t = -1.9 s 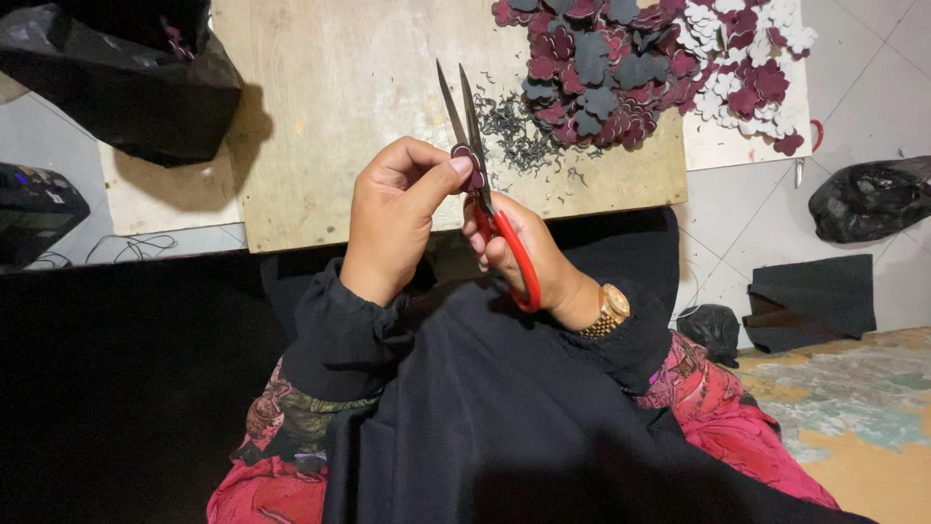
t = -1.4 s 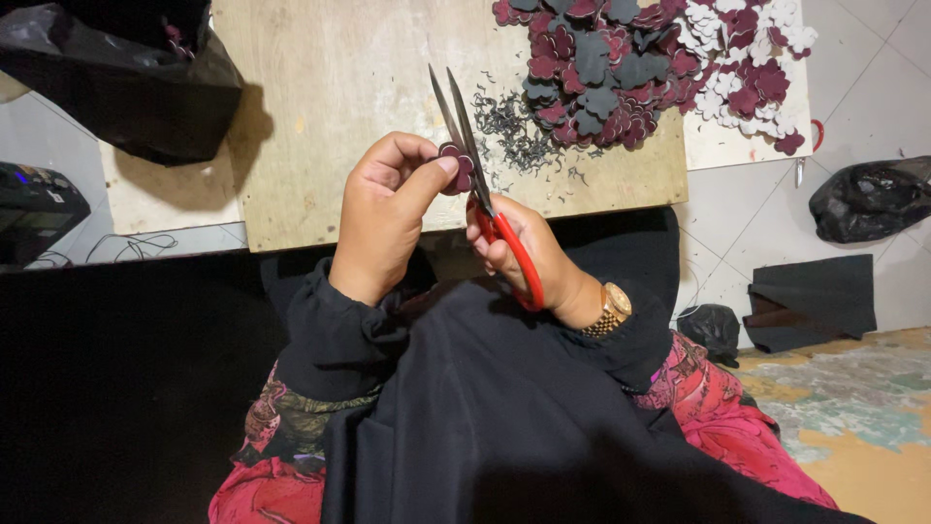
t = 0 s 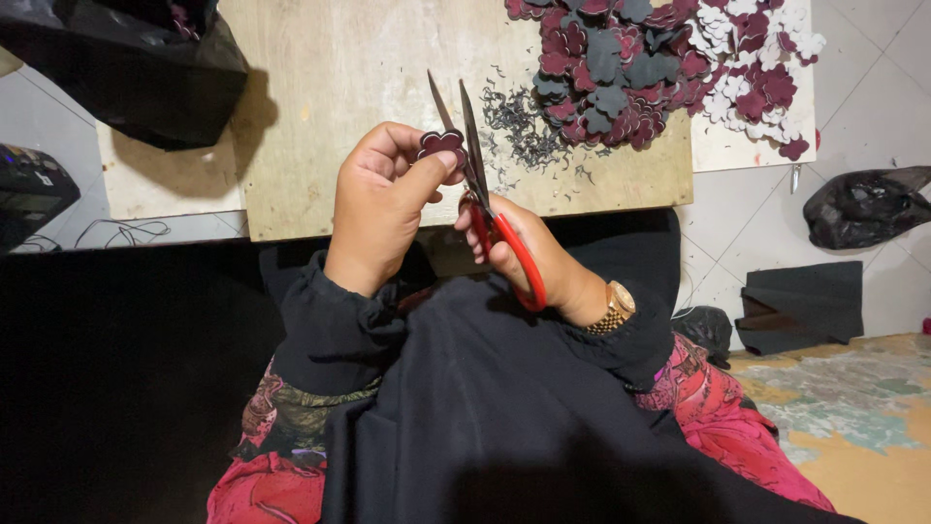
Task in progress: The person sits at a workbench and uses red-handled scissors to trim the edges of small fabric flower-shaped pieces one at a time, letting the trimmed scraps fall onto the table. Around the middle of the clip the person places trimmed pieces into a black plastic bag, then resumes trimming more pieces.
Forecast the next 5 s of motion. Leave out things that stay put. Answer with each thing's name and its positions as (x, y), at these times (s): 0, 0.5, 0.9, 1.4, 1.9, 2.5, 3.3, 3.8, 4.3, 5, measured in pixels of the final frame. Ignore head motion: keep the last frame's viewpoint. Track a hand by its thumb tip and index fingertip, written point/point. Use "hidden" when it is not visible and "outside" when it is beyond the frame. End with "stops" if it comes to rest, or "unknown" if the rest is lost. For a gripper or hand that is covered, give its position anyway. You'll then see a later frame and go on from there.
maroon fabric flower piece: (442, 153) (446, 151) (441, 142) (445, 146) (448, 146) (446, 151) (469, 167) (475, 174) stops
left hand: (445, 157)/(435, 149) (448, 155)/(438, 149) (439, 147)/(438, 134) (443, 155)/(419, 125) (444, 153)/(422, 133) (433, 151)/(426, 145) (463, 172)/(453, 165) (469, 179)/(463, 173) (470, 181)/(465, 177) (473, 181)/(466, 187)
right hand: (498, 252)/(459, 223) (499, 247)/(463, 225) (501, 255)/(458, 225) (501, 258)/(457, 226) (501, 253)/(463, 229) (509, 255)/(465, 238) (528, 261)/(463, 229) (534, 262)/(466, 229) (530, 262)/(467, 232) (518, 258)/(470, 235)

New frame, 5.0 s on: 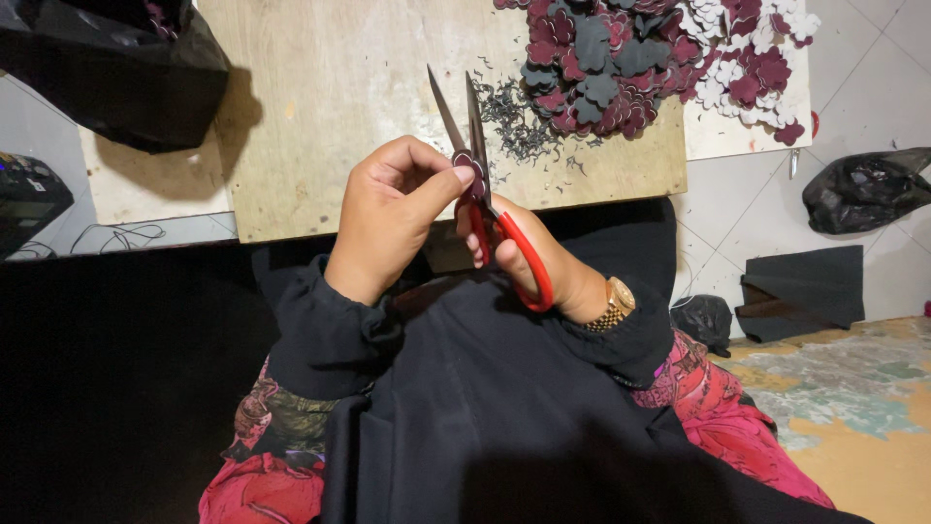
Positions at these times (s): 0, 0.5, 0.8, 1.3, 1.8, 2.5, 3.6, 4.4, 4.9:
maroon fabric flower piece: (467, 172) (471, 166) (468, 164) (457, 163) (457, 165) (469, 162) (452, 174) (433, 150) (435, 151)
left hand: (460, 175)/(453, 181) (465, 168)/(458, 170) (460, 166)/(455, 165) (448, 158)/(446, 157) (447, 157)/(447, 151) (457, 157)/(457, 156) (443, 160)/(443, 156) (438, 158)/(438, 135) (441, 151)/(435, 133)
right hand: (508, 252)/(461, 230) (505, 249)/(464, 224) (505, 252)/(468, 226) (501, 250)/(472, 234) (506, 225)/(476, 230) (501, 246)/(460, 219) (499, 251)/(461, 231) (491, 230)/(472, 221) (498, 245)/(457, 221)

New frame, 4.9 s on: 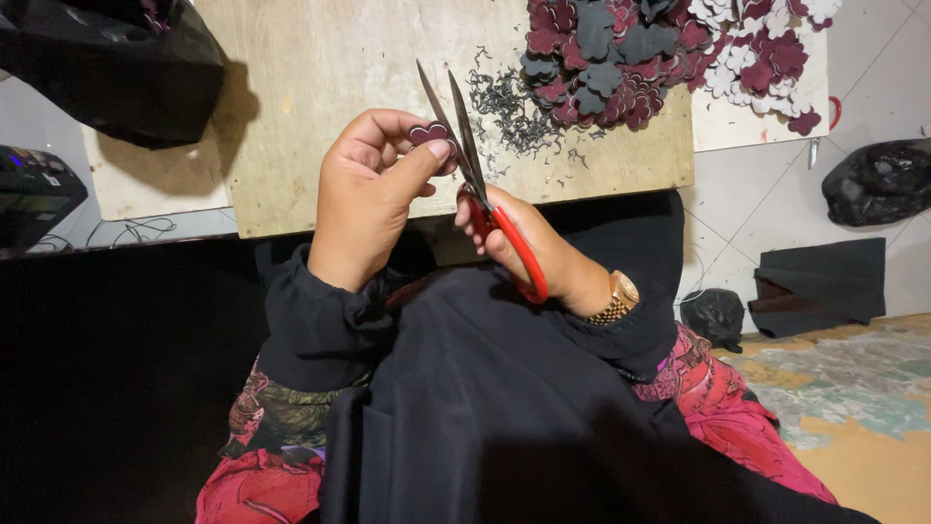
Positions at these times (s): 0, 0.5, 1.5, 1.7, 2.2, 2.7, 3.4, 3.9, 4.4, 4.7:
maroon fabric flower piece: (432, 144) (444, 146) (439, 149) (444, 148) (456, 163) (463, 161) (469, 162) (456, 153) stops
left hand: (438, 144)/(432, 126) (444, 144)/(441, 129) (439, 155)/(408, 129) (443, 153)/(417, 130) (453, 169)/(444, 159) (460, 168)/(456, 168) (466, 164)/(458, 174) (458, 160)/(451, 153) (453, 152)/(454, 153) (453, 150)/(454, 157)
right hand: (495, 240)/(457, 215) (504, 240)/(461, 211) (495, 253)/(458, 226) (497, 248)/(462, 229) (510, 256)/(465, 233) (514, 248)/(467, 230) (500, 241)/(471, 225) (495, 229)/(478, 227) (502, 239)/(465, 222) (499, 232)/(468, 223)

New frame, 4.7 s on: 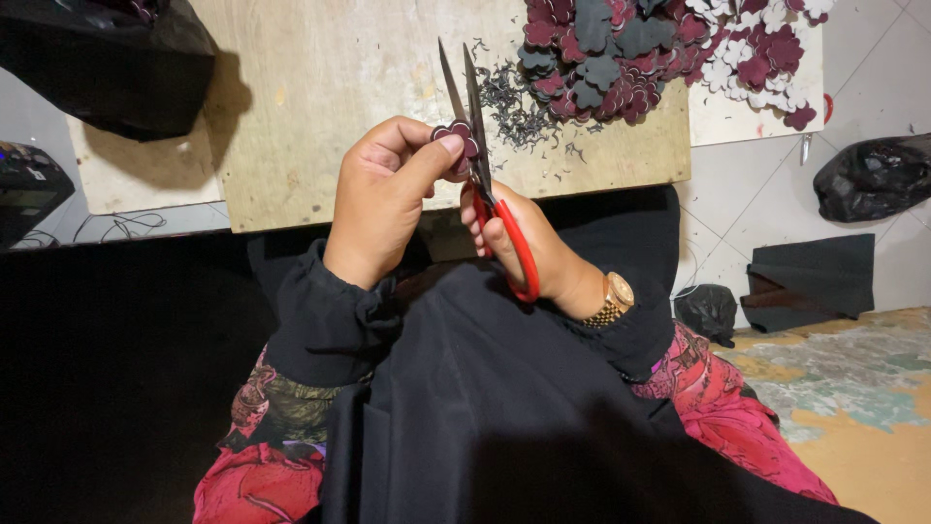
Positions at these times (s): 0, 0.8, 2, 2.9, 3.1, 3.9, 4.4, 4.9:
maroon fabric flower piece: (455, 144) (424, 136) hidden (444, 124) (442, 124) (452, 150) (456, 156) (448, 157)
left hand: (448, 143)/(449, 150) (430, 141)/(426, 133) unknown
right hand: (494, 226)/(463, 217) (484, 224)/(465, 213) (483, 236)/(451, 200) (487, 229)/(464, 217) (494, 227)/(466, 220) (499, 240)/(451, 213) stops

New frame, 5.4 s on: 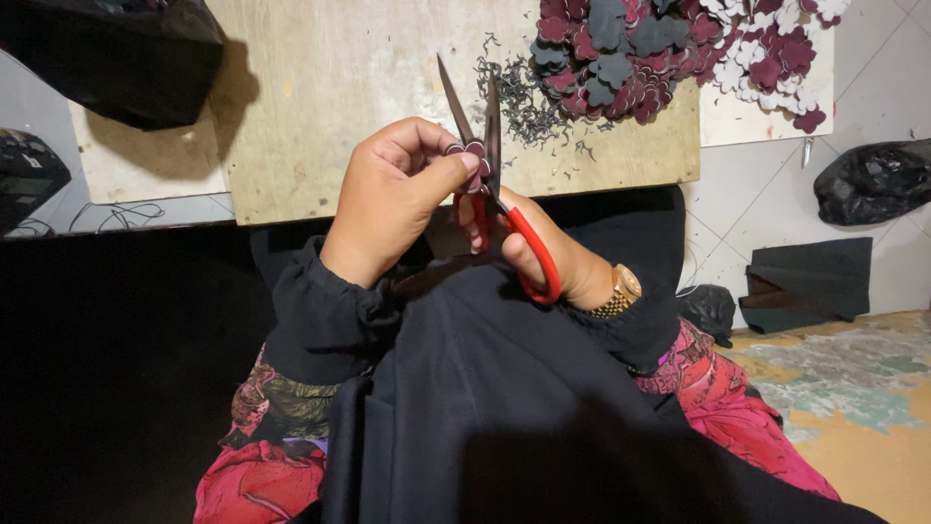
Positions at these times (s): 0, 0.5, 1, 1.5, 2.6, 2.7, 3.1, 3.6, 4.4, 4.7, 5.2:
red-handled scissors: (493, 196) (493, 199) (493, 192) (503, 175) (491, 187) (489, 187) (485, 195) stops
maroon fabric flower piece: (467, 163) (474, 166) (475, 158) (473, 155) (448, 136) (445, 136) (441, 138) (461, 152) (460, 169) stops
left hand: (467, 159)/(462, 160) (467, 163)/(461, 164) (466, 157)/(460, 163) (459, 148)/(458, 139) (450, 144)/(436, 129) (448, 141)/(435, 126) (443, 140)/(432, 126) (451, 143)/(440, 135) (447, 148)/(425, 136) stops
right hand: (515, 246)/(462, 220) (514, 242)/(464, 220) (512, 234)/(471, 220) (512, 210)/(479, 204) (508, 221)/(462, 208) (506, 222)/(463, 211) (503, 230)/(461, 219) (505, 226)/(461, 211) (501, 233)/(466, 227) (499, 232)/(469, 227) (494, 227)/(479, 233)

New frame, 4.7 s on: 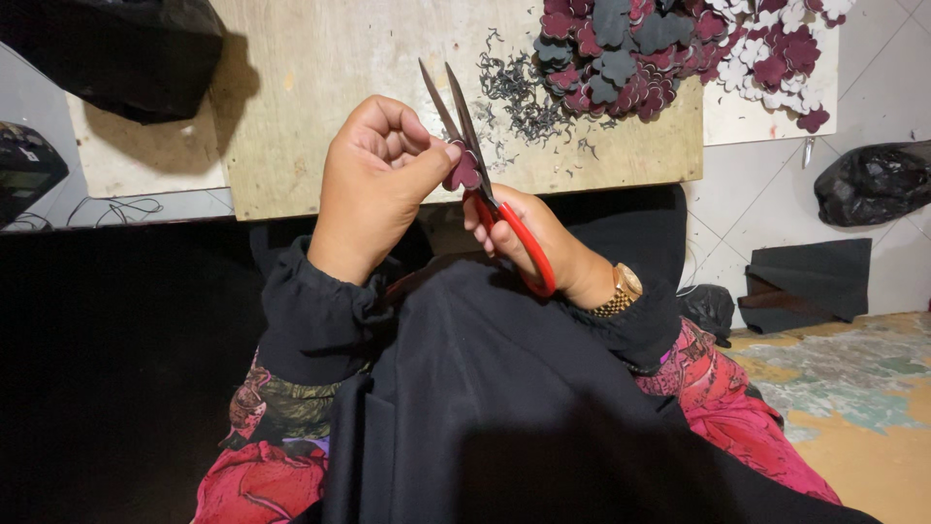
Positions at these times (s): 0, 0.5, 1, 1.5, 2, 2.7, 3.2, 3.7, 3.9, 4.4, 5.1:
red-handled scissors: (486, 194) (487, 194) (500, 179) (488, 192) (486, 193) (488, 189) (488, 193) (497, 190) stops
maroon fabric flower piece: (463, 166) (456, 166) (438, 142) (440, 133) (440, 135) (444, 134) (437, 135) (433, 130) (433, 132) (453, 141) (449, 139)
left hand: (449, 146)/(423, 136) (446, 146)/(425, 132) (450, 149)/(437, 121) (441, 139)/(434, 122) (443, 139)/(429, 126) (448, 136)/(432, 125) (441, 140)/(417, 122) (437, 138)/(424, 107) (435, 137)/(432, 118) (445, 143)/(435, 124) (442, 141)/(444, 112)
right hand: (500, 231)/(470, 226) (495, 226)/(480, 231) (515, 208)/(480, 213) (502, 228)/(464, 218) (499, 231)/(463, 218) (497, 223)/(468, 214) (502, 229)/(468, 216) (516, 225)/(474, 221) stops

